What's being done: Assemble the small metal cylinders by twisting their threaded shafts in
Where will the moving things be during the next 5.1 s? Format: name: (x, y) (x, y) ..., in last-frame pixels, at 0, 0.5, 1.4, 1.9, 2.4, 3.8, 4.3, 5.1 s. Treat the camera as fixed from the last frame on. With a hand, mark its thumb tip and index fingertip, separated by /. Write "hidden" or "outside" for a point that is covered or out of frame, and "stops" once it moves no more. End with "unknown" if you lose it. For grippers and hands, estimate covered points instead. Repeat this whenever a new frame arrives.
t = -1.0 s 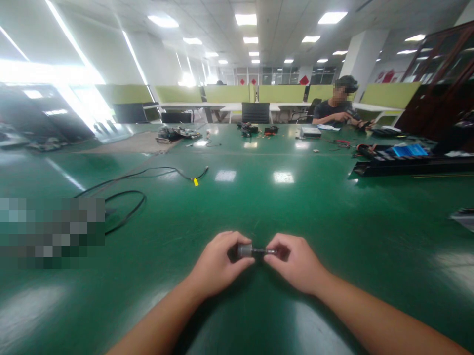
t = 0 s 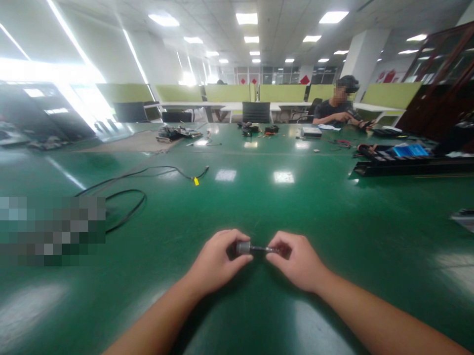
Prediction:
small metal cylinder with threaded shaft: (247, 248) (246, 246) (204, 209) hidden hidden (50, 313) (163, 279) (243, 254)
left hand: (249, 257)/(249, 244) (247, 256)/(248, 243) (211, 213)/(207, 205) unknown
right hand: (271, 256)/(271, 256) (270, 255)/(271, 255) (267, 259)/(268, 257) (267, 259)/(266, 257) (258, 276)/(255, 266) (264, 300)/(253, 285) (263, 306)/(252, 287) (267, 260)/(266, 223)

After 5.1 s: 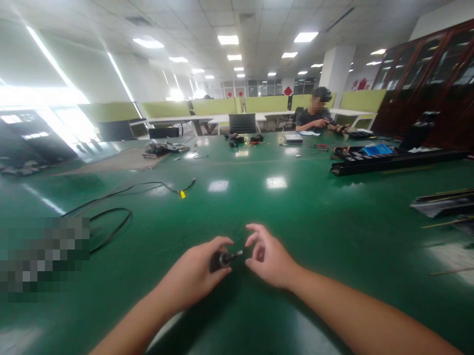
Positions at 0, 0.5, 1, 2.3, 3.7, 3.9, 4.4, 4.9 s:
small metal cylinder with threaded shaft: (225, 259) (234, 257) (237, 258) stops
left hand: (229, 267)/(233, 247) (240, 266)/(238, 253) (243, 268)/(241, 254) stops
right hand: (249, 263)/(247, 229) (257, 260)/(246, 234) (255, 263)/(247, 253) (250, 266)/(249, 262) stops

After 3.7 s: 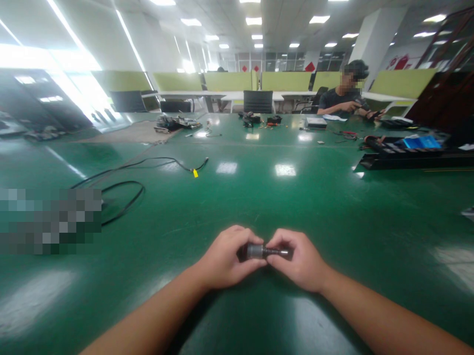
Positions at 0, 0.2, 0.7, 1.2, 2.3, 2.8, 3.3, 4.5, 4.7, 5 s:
small metal cylinder with threaded shaft: (258, 251) (258, 252) (258, 251) (258, 250) (257, 248) (256, 247) (256, 247) (253, 243) stops
left hand: (263, 264)/(261, 248) (263, 264)/(260, 249) (264, 264)/(261, 248) (263, 263)/(261, 248) (262, 260)/(259, 245) (261, 259)/(258, 244) (260, 258)/(258, 243) (257, 253)/(254, 239) stops
right hand: (271, 258)/(269, 255) (271, 259)/(270, 255) (270, 258)/(271, 255) (270, 258)/(272, 255) (270, 256)/(275, 254) (271, 255)/(277, 253) (272, 254)/(278, 252) (273, 250)/(278, 248) stops

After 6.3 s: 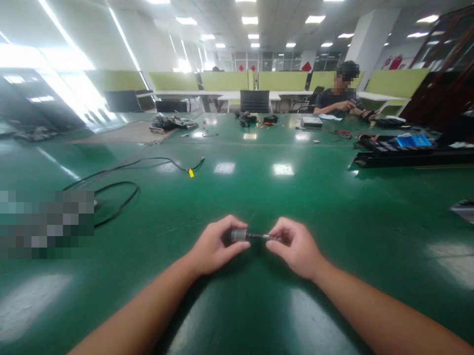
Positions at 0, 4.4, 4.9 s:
right hand: (268, 244)/(273, 242) (257, 293)/(245, 277) (257, 296)/(245, 277)

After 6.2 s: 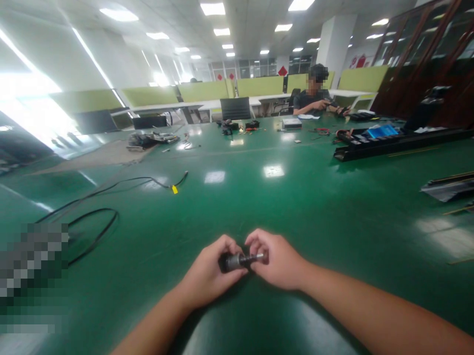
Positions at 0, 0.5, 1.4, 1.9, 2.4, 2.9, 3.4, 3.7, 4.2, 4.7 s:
left hand: (242, 269)/(236, 258) (246, 271)/(238, 260) (249, 273)/(243, 261) stops
right hand: (256, 266)/(247, 248) (254, 269)/(247, 266) (253, 271)/(246, 263) (252, 269)/(252, 268) stops

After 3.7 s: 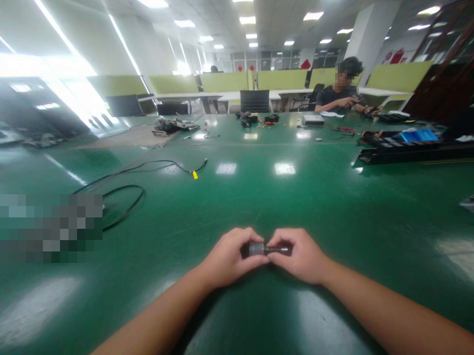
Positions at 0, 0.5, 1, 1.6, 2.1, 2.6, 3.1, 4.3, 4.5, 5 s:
small metal cylinder with threaded shaft: (259, 248) (259, 248) (259, 248) (258, 247) (257, 246) (256, 245) (256, 244) (253, 239) stops
left hand: (266, 261)/(262, 247) (266, 260)/(261, 246) (266, 260)/(260, 246) (265, 259)/(259, 245) (264, 258)/(259, 244) (262, 257)/(258, 243) (261, 255)/(257, 242) (258, 249)/(255, 236) (257, 249)/(254, 236) (255, 245)/(255, 234)
right hand: (270, 257)/(270, 256) (269, 255)/(269, 255) (270, 255)/(270, 255) (270, 254)/(270, 254) (270, 254)/(270, 253) (270, 253)/(270, 251) (270, 253)/(272, 250) (272, 248)/(274, 246) stops

